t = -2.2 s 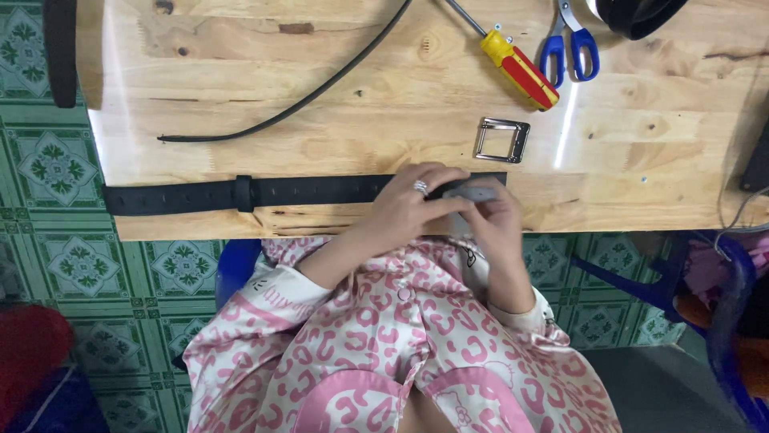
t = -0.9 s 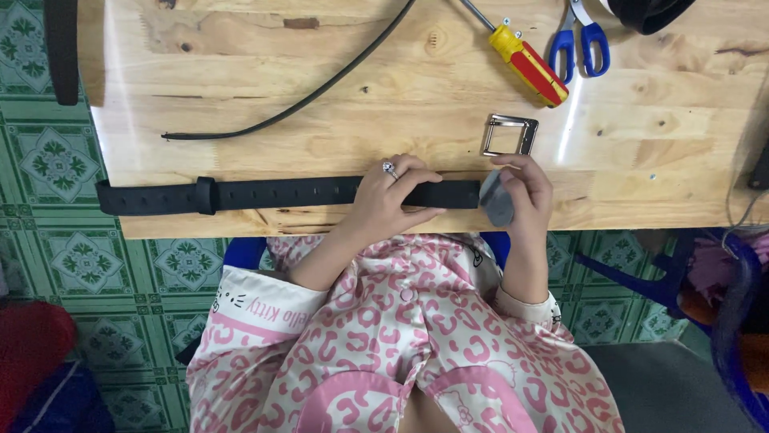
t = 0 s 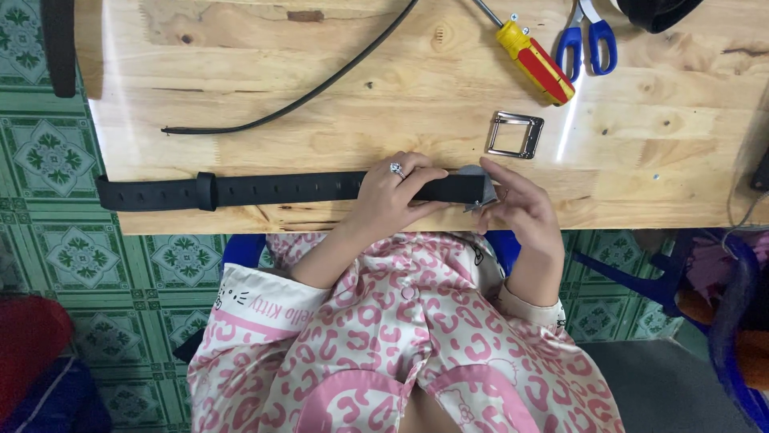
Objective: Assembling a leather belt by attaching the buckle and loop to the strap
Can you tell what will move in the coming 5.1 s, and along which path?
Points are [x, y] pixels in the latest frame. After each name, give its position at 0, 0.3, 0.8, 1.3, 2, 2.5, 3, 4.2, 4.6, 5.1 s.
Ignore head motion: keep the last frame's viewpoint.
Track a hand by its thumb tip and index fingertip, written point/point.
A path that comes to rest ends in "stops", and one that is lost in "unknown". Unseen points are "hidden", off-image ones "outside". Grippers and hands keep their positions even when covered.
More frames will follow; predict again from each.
small grey leather tab: [481, 185] [471, 186] [488, 184] [503, 188] [501, 185] [516, 191] [513, 195] [512, 191] [512, 192] [512, 197]
left hand: [449, 199]/[444, 173] [449, 199]/[444, 173] [448, 198]/[444, 177] [446, 200]/[443, 179] [447, 194]/[445, 174] [450, 197]/[459, 177] [452, 196]/[457, 183] [457, 192]/[459, 177] [461, 192]/[461, 178] [459, 199]/[460, 186]
right hand: [498, 208]/[488, 166] [487, 186]/[495, 152] [490, 199]/[502, 187] [516, 190]/[522, 188] [482, 208]/[504, 173] [534, 211]/[515, 165] [530, 212]/[507, 173] [530, 211]/[499, 176] [531, 206]/[498, 176] [539, 218]/[499, 180]

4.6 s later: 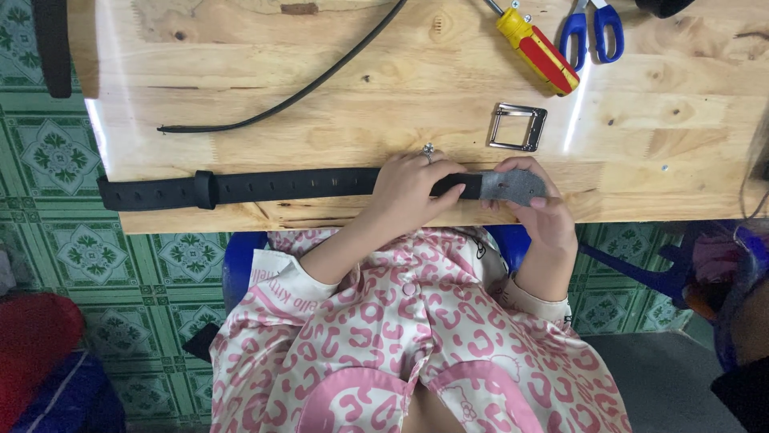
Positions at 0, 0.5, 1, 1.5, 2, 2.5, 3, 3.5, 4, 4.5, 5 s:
black leather belt strap: [292, 184] [291, 188] [291, 189] [289, 188] [287, 188] [286, 190] [287, 189] [286, 189] [285, 194] [281, 199] [269, 210]
small grey leather tab: [512, 186] [512, 191] [508, 189] [505, 193] [544, 180] [544, 180] [544, 180] [506, 152] [513, 196] [496, 228] [473, 221]
left hand: [459, 188]/[459, 173] [457, 195]/[458, 181] [454, 189]/[457, 176] [454, 189]/[458, 175] [452, 182]/[455, 170] [450, 181]/[456, 167] [449, 186]/[453, 170] [448, 185]/[454, 173] [448, 206]/[448, 187] [440, 221]/[434, 211] [416, 221]/[410, 209]
right hand: [531, 201]/[498, 170] [540, 213]/[499, 174] [541, 210]/[499, 165] [551, 215]/[513, 170] [557, 183]/[521, 151] [562, 190]/[530, 151] [596, 212]/[611, 194] [513, 164]/[538, 144] [499, 197]/[493, 190] [479, 227]/[492, 221] [458, 218]/[473, 216]

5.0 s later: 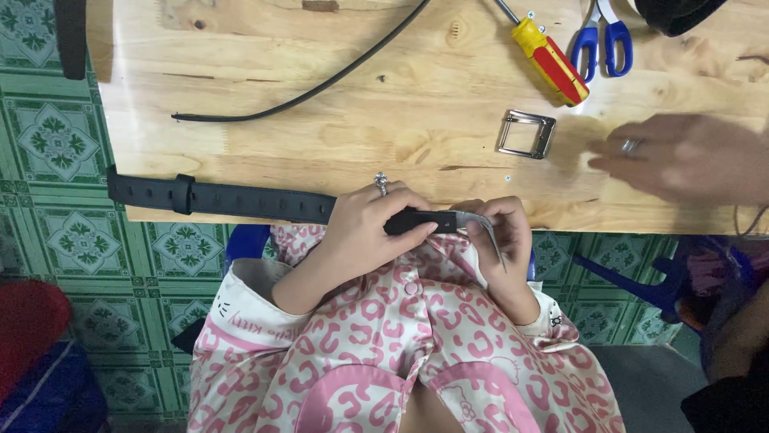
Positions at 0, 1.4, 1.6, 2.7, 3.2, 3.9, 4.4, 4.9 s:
black leather belt strap: [286, 204] [277, 198] [279, 197] [297, 181] [295, 178] [287, 181] stops
small grey leather tab: [483, 226] [474, 195] [477, 197] [486, 187] [481, 188] [485, 186] [490, 189] [485, 212]
left hand: [431, 222]/[426, 210] [425, 198]/[430, 184] [428, 200]/[431, 187] [469, 163]/[469, 154] [463, 161]/[463, 151] [431, 187]/[436, 160] [502, 198]/[502, 171] [490, 194]/[486, 191]
right hand: [469, 222]/[484, 221] [448, 191]/[460, 195] [446, 192]/[457, 191] [511, 205]/[487, 205] [501, 213]/[481, 211] [525, 193]/[506, 210] [533, 209]/[520, 223] [539, 225]/[537, 232]

